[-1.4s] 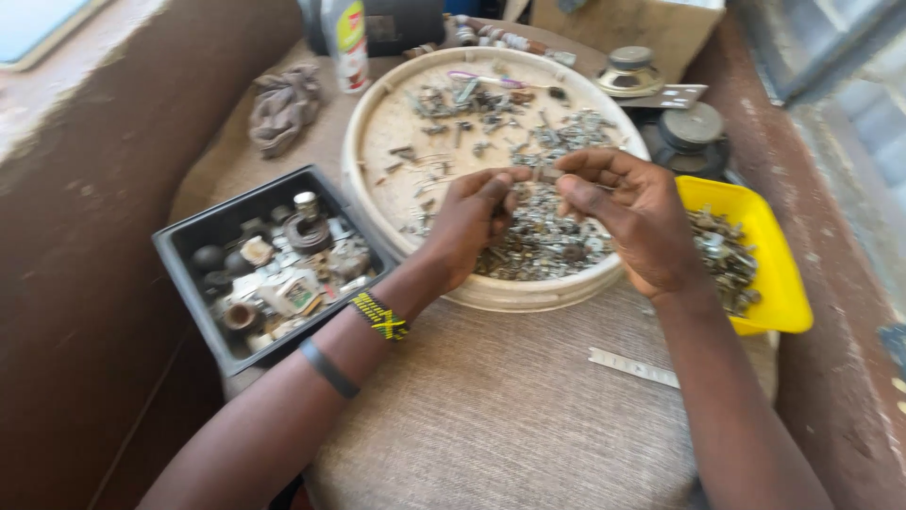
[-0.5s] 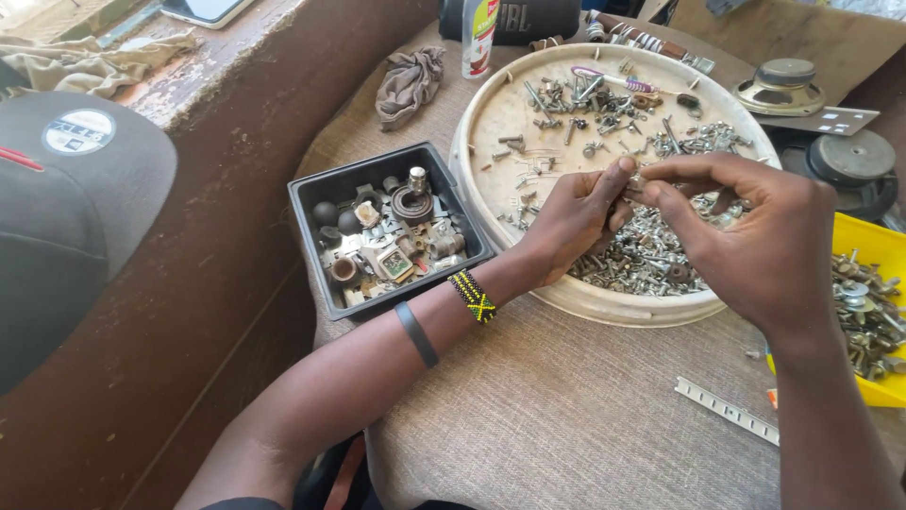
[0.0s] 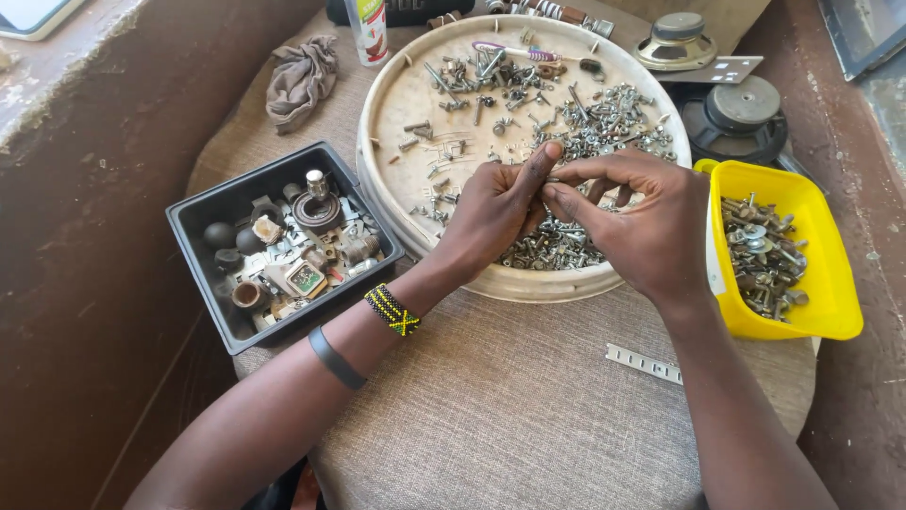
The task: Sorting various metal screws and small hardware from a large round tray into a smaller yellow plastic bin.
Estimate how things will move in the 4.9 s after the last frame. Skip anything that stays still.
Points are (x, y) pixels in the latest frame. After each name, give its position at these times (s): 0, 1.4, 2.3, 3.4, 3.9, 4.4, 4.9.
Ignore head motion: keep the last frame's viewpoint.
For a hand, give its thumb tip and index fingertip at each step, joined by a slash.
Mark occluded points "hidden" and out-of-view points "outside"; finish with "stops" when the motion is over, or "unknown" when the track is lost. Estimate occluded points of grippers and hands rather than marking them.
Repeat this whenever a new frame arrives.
handful of small metal screws: (535, 203) (509, 195) (520, 194) (516, 199) (526, 194) (519, 203) (528, 198)
left hand: (556, 148)/(556, 220) (504, 160)/(547, 150) (522, 156)/(563, 157) (500, 129)/(576, 166) (483, 121)/(577, 155) (484, 124)/(570, 163) (489, 123)/(574, 154)
right hand: (549, 190)/(557, 169) (549, 172)/(543, 169) (617, 197)/(617, 174) (650, 162)/(653, 153) (737, 186)/(735, 171) (511, 199)/(507, 165) (581, 185)/(584, 162)

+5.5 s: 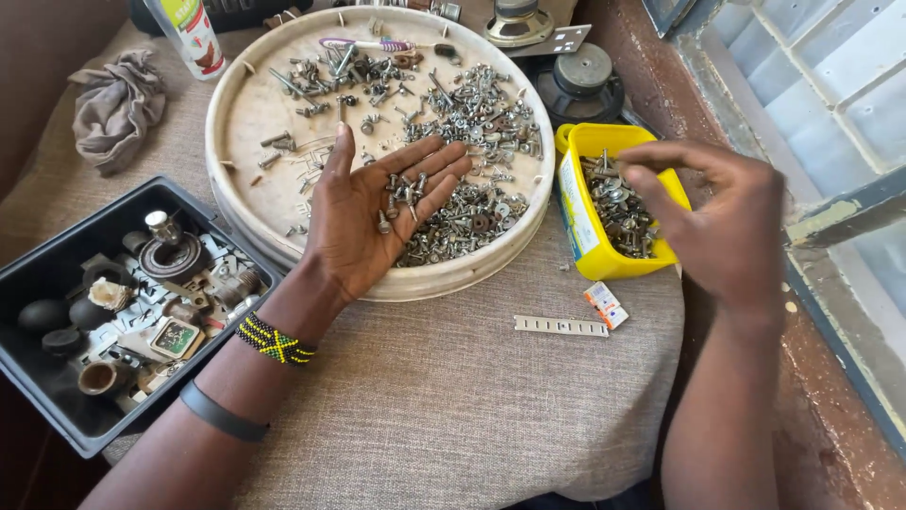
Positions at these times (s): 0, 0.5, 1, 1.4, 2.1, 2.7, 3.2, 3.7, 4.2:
silver screw: hidden hidden (421, 210) (616, 184) hidden hidden hidden hidden hidden
short grey bolt: (384, 222) (384, 224) (379, 224) (380, 223) (373, 221) (626, 191) hidden hidden hidden
small silver screw: hidden hidden hidden hidden hidden hidden hidden (404, 201) (524, 181)
left hand: (337, 123)/(441, 138) (342, 129)/(435, 148) (335, 128)/(432, 140) (335, 127)/(435, 139) (336, 124)/(441, 137) (351, 131)/(442, 140) (348, 132)/(442, 143) (348, 129)/(436, 140) (354, 128)/(442, 140)
right hand: (619, 171)/(620, 160) (393, 232)/(376, 195) (426, 219)/(428, 194) (623, 167)/(630, 164) (381, 233)/(370, 204) (633, 194)/(631, 188) (443, 214)/(432, 198) (410, 198)/(408, 183) (531, 171)/(538, 180)

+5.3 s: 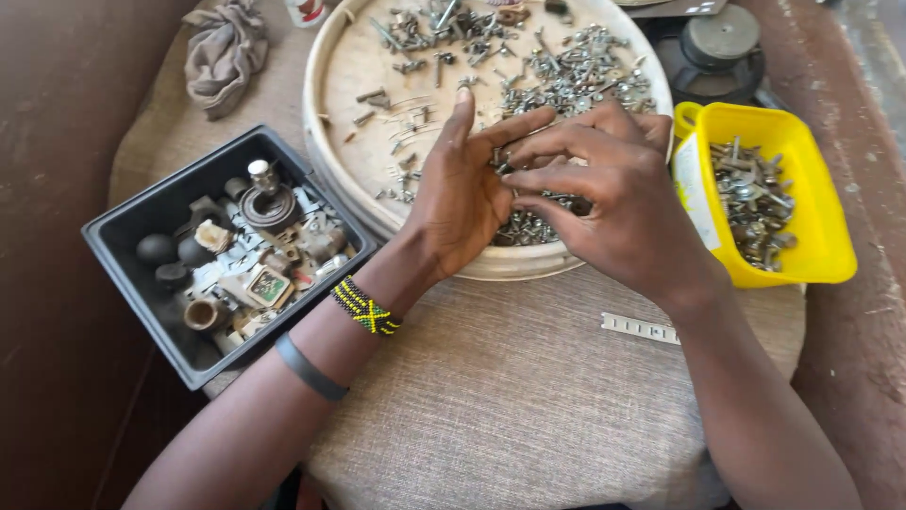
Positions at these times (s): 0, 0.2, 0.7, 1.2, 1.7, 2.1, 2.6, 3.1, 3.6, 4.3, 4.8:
handful of small metal screws: (501, 162) (501, 163) (515, 170) (523, 173) (515, 171) (512, 174) (512, 172) (517, 174) (517, 173) (503, 170) (506, 172)
left hand: (466, 95)/(558, 115) (464, 97)/(552, 116) (519, 139)/(561, 118) (524, 138)/(566, 123) (494, 112)/(556, 123) (491, 115)/(553, 127) (496, 114)/(553, 129) (518, 122)/(571, 129) (512, 120)/(569, 130) (490, 115)/(553, 126) (505, 126)/(557, 131)
right hand: (517, 203)/(510, 179) (524, 186)/(516, 173) (733, 164)/(737, 168) (811, 171)/(800, 162) (541, 180)/(526, 152) (541, 188)/(528, 158) (540, 172)/(537, 155) (792, 204)/(803, 192) (657, 200)/(646, 192) (516, 201)/(517, 182) (517, 203)/(523, 198)

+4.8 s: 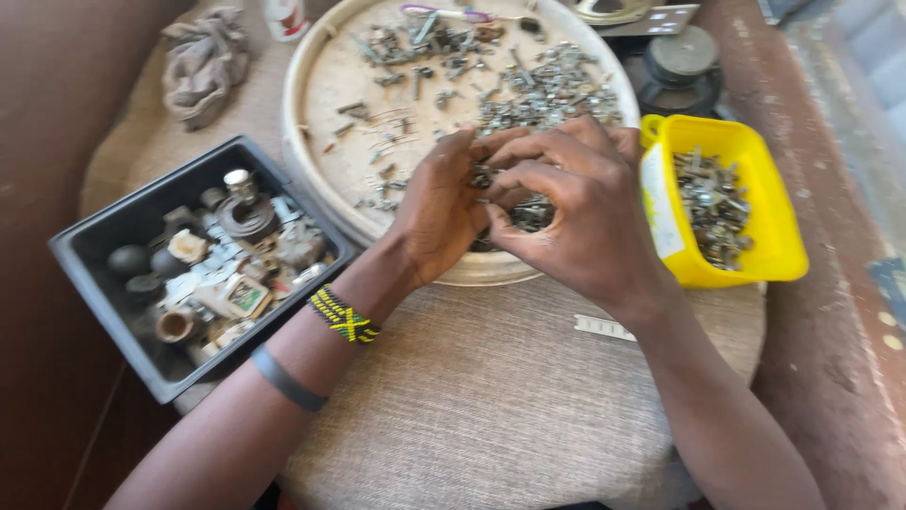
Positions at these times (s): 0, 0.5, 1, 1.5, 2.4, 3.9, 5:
left hand: (479, 131)/(529, 136) (503, 161)/(534, 131) (500, 152)/(538, 135) (467, 121)/(527, 137) (500, 139)/(543, 135) (512, 166)/(545, 139) (497, 140)/(535, 131)
right hand: (491, 204)/(497, 199) (738, 190)/(747, 183) (679, 156)/(672, 152) (488, 189)/(488, 165) (779, 222)/(789, 182) (730, 234)/(738, 195) (586, 162)/(580, 152)

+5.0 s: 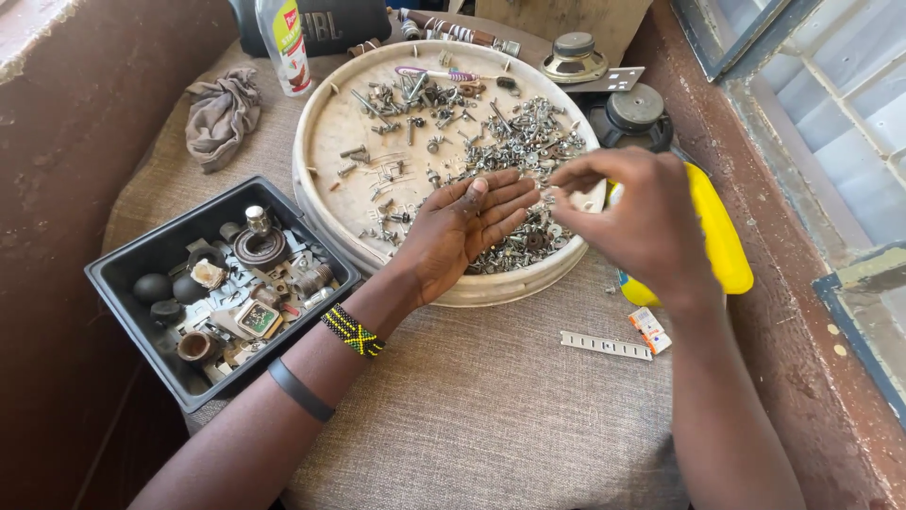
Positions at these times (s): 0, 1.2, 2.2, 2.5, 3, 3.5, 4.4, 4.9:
left hand: (484, 178)/(515, 170) (475, 184)/(508, 173) (517, 186)/(558, 203) (521, 182)/(563, 213) (508, 181)/(555, 208) (515, 198)/(541, 251) (524, 216)/(546, 268) (526, 216)/(544, 272)
right hand: (560, 196)/(554, 187) (479, 214)/(486, 205) (527, 248)/(531, 207) (519, 222)/(520, 213) (657, 221)/(662, 221) (524, 178)/(517, 135) (428, 81)/(414, 82) (384, 146)/(365, 149)

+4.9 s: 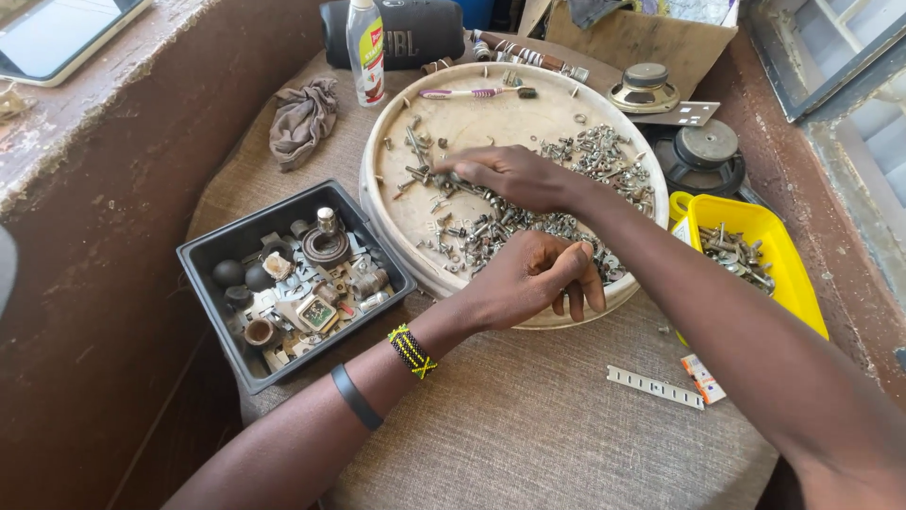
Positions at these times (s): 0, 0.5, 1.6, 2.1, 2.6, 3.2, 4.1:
small flat wooden stick: hidden (503, 197) (394, 221) (266, 295) stops
left hand: (592, 245)/(604, 303) (596, 282)/(565, 318) (520, 235)/(515, 231) (516, 210)/(524, 202) (495, 181)/(517, 168) (466, 172)/(503, 148) (491, 231)/(513, 221)
right hand: (457, 163)/(436, 163) (527, 212)/(498, 189) (400, 229)/(384, 200) (551, 198)/(539, 163) (568, 272)/(541, 210) (543, 231)/(532, 219) (562, 263)/(545, 222)

